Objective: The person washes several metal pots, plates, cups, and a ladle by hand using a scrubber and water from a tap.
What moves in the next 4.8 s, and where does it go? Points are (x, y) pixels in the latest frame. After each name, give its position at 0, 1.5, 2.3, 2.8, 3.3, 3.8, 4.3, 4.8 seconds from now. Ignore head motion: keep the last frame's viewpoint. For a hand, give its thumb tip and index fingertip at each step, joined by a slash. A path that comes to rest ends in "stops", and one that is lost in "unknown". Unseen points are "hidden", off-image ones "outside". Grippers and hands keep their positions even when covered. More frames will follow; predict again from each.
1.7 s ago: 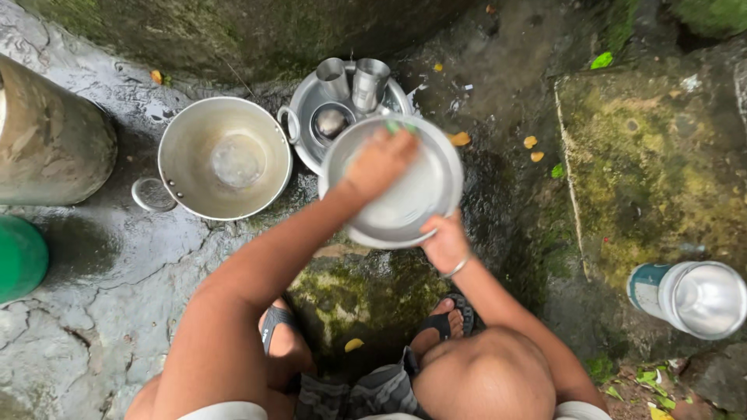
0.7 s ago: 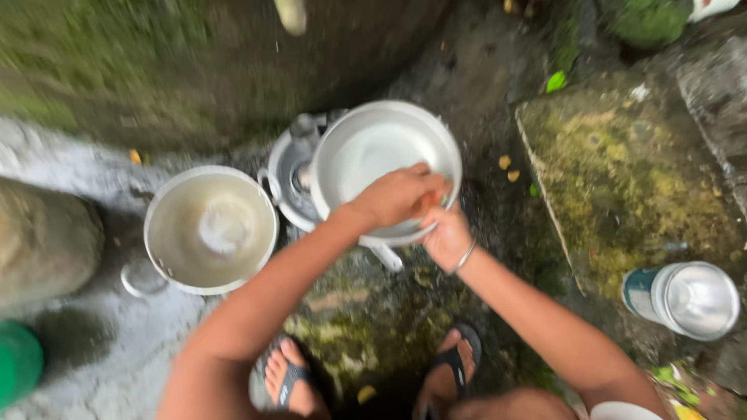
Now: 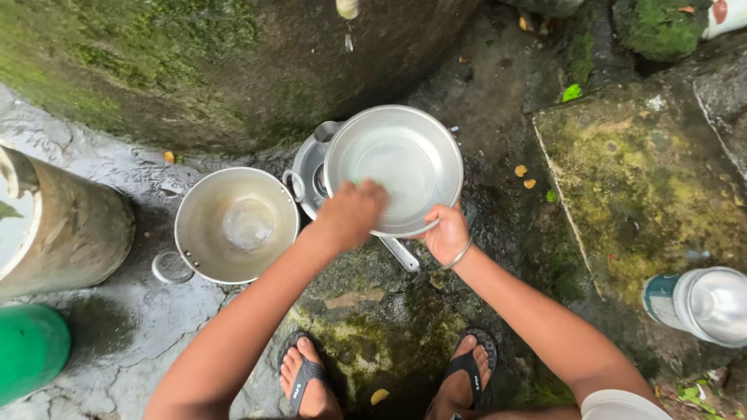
round steel bowl: (393, 170) (334, 178) (321, 195) (299, 195) (302, 190) (304, 191) (353, 167) (356, 177)
orange and green scrubber: (371, 192) (325, 119) (246, 144) (251, 152) (253, 144) (249, 142) (269, 156) (349, 195)
left hand: (362, 221)/(381, 198) (329, 165)/(336, 152) (272, 153)/(264, 153) (267, 150)/(264, 130) (249, 127)/(262, 126) (252, 132)/(267, 127) (284, 145)/(281, 143) (355, 208)/(356, 192)
right hand: (429, 214)/(427, 182) (302, 155)/(293, 125) (334, 153)/(343, 162) (330, 187)/(332, 193) (348, 218)/(350, 224) (341, 197)/(341, 211) (415, 173)/(397, 173) (412, 171)/(396, 165)

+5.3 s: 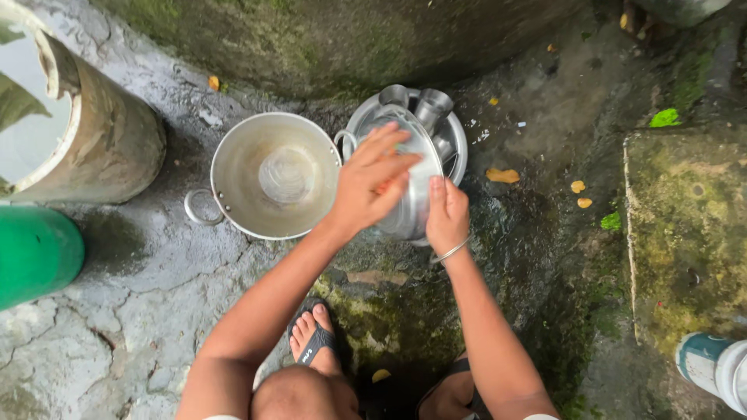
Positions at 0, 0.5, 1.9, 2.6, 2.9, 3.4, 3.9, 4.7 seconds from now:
round steel bowl: (399, 175) (393, 190) (425, 147) (363, 203) (419, 140) (370, 201) (403, 149) (366, 170)
orange and green scrubber: (386, 182) (394, 185) (351, 162) (402, 141) (336, 159) (339, 149) (306, 159) (392, 196)
left hand: (401, 176)/(413, 159) (408, 179)/(402, 174) (367, 157)/(362, 140) (400, 141)/(409, 130) (347, 139)/(358, 138) (350, 148)/(345, 125) (315, 153)/(310, 143) (372, 205)/(379, 176)
right hand: (437, 180)/(423, 189) (414, 186)/(416, 196) (503, 173)/(483, 154) (416, 193)/(404, 208) (492, 178)/(463, 164) (442, 170)/(428, 168) (468, 166)/(436, 146) (405, 217)/(426, 166)

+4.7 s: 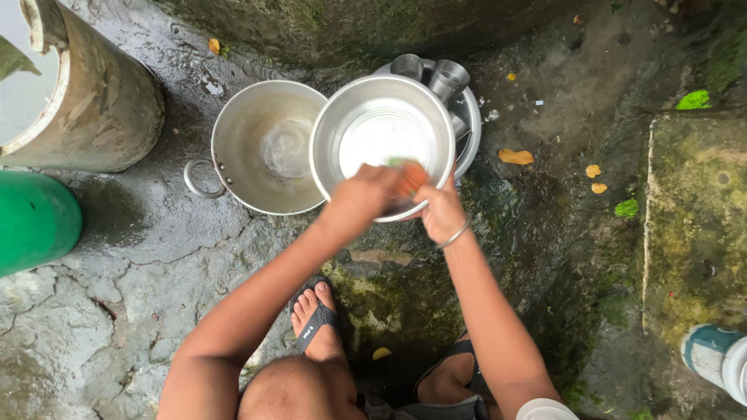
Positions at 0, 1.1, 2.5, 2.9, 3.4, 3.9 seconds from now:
round steel bowl: (382, 147) (268, 227) (201, 267) stops
orange and green scrubber: (405, 176) (302, 258) (267, 271) (300, 269) (402, 180) (388, 185)
long-handled steel ladle: (449, 213) (449, 213) (430, 197) (443, 174) (431, 162) (386, 213)
left hand: (383, 184)/(393, 153) (305, 289)/(318, 265) (282, 263)/(268, 265) (315, 263)/(301, 260) (426, 192)/(397, 174) (404, 205)/(398, 178)
right hand: (417, 199)/(442, 147) (326, 248)/(312, 227) (408, 160)/(407, 118) (449, 135)/(450, 116) (479, 128)/(476, 130) (421, 162)/(408, 160)

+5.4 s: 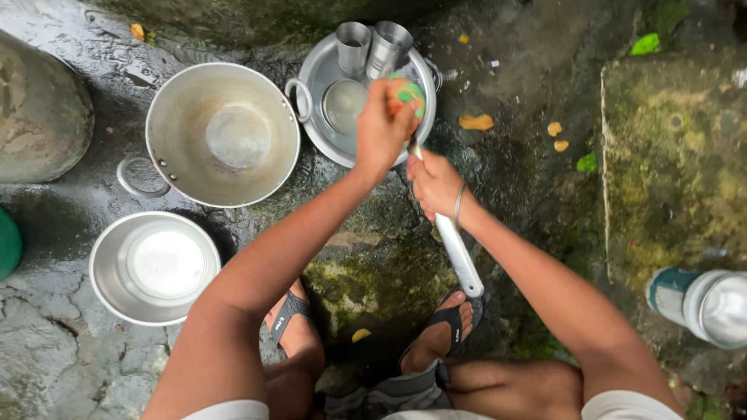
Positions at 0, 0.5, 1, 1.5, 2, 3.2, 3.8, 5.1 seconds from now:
orange and green scrubber: (407, 98) (410, 92) (380, 81) (376, 154) (385, 159) (382, 83) hidden hidden
long-handled steel ladle: (435, 192) (440, 182) (442, 182) (423, 200) (418, 167) (425, 171) (418, 165) (426, 103)
left hand: (412, 106)/(401, 96) (420, 104)/(414, 87) (372, 95)/(384, 86) (370, 176)/(392, 164) (402, 126)/(403, 119) (388, 102)/(393, 75) (386, 128)/(388, 124) (418, 38)/(419, 20)
right hand: (415, 163)/(414, 179) (419, 156)/(419, 172) (433, 170)/(432, 189) (404, 197)/(421, 200) (414, 156)/(416, 182) (421, 147)/(422, 183) (414, 158)/(426, 183) (419, 101)/(416, 104)

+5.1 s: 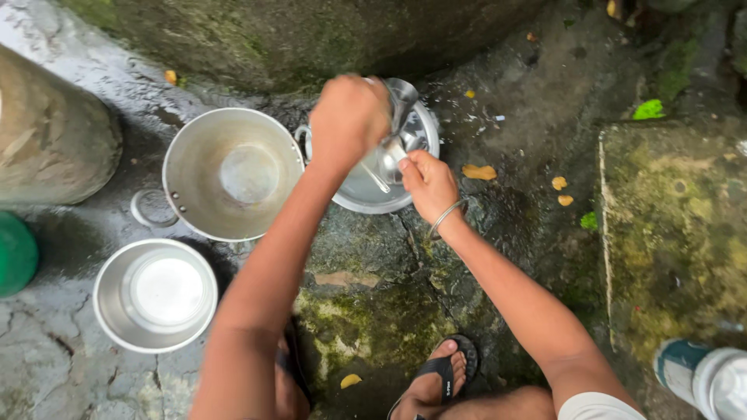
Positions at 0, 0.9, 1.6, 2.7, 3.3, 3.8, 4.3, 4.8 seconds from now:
orange and green scrubber: hidden (373, 140) (348, 193) (375, 166) (414, 252) (412, 206) (386, 213) (362, 219)
long-handled steel ladle: (409, 167) (466, 214) (363, 217) (376, 180) (471, 192) (440, 256) (434, 267) (420, 257)
left hand: (389, 114)/(388, 100) (392, 123)/(390, 127) (361, 165)/(353, 157) (394, 182)/(391, 160) (401, 263)/(409, 244) (429, 226)/(417, 194) (406, 239)/(393, 229) (342, 179)/(349, 181)
right hand: (401, 164)/(399, 167) (435, 197)/(454, 202) (382, 162)/(390, 149) (420, 133)/(408, 138) (508, 153)/(495, 182) (417, 226)/(410, 229) (406, 247)/(411, 259) (398, 225)/(402, 251)

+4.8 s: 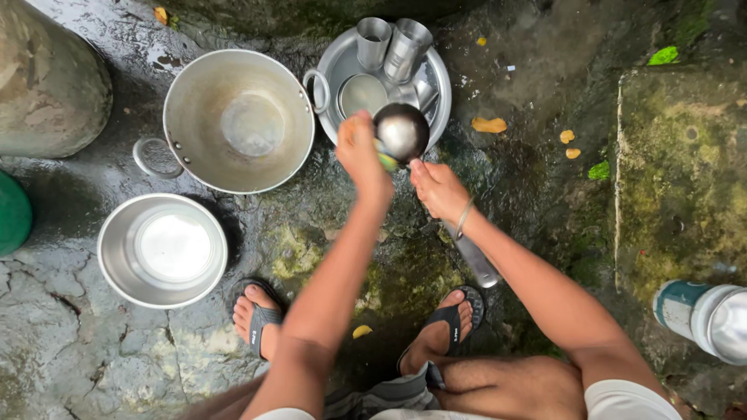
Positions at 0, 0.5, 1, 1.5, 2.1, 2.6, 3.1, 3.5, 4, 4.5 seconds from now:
orange and green scrubber: (383, 155) (375, 146) (368, 137) (392, 133) (326, 125) (381, 154) (426, 222) (432, 133) (416, 190) (399, 193)
long-handled steel ladle: (437, 196) (437, 201) (432, 195) (427, 171) (373, 156) (389, 127) (504, 141) (461, 153) (478, 128) (506, 139)
left hand: (362, 112)/(369, 115) (427, 153)/(421, 146) (370, 106)/(375, 110) (420, 133)/(379, 111) (324, 102)/(301, 101) (410, 140)/(402, 144) (441, 232)/(440, 214) (447, 145)/(429, 136) (415, 203)/(430, 195) (412, 196)/(397, 183)
right hand: (414, 164)/(418, 191) (411, 170)/(413, 185) (409, 170)/(417, 195) (417, 159)/(423, 160) (412, 202)/(409, 223) (440, 147)/(442, 125) (572, 73)/(554, 73) (515, 108)/(514, 100) (536, 86)/(533, 75) (522, 92)/(496, 107)

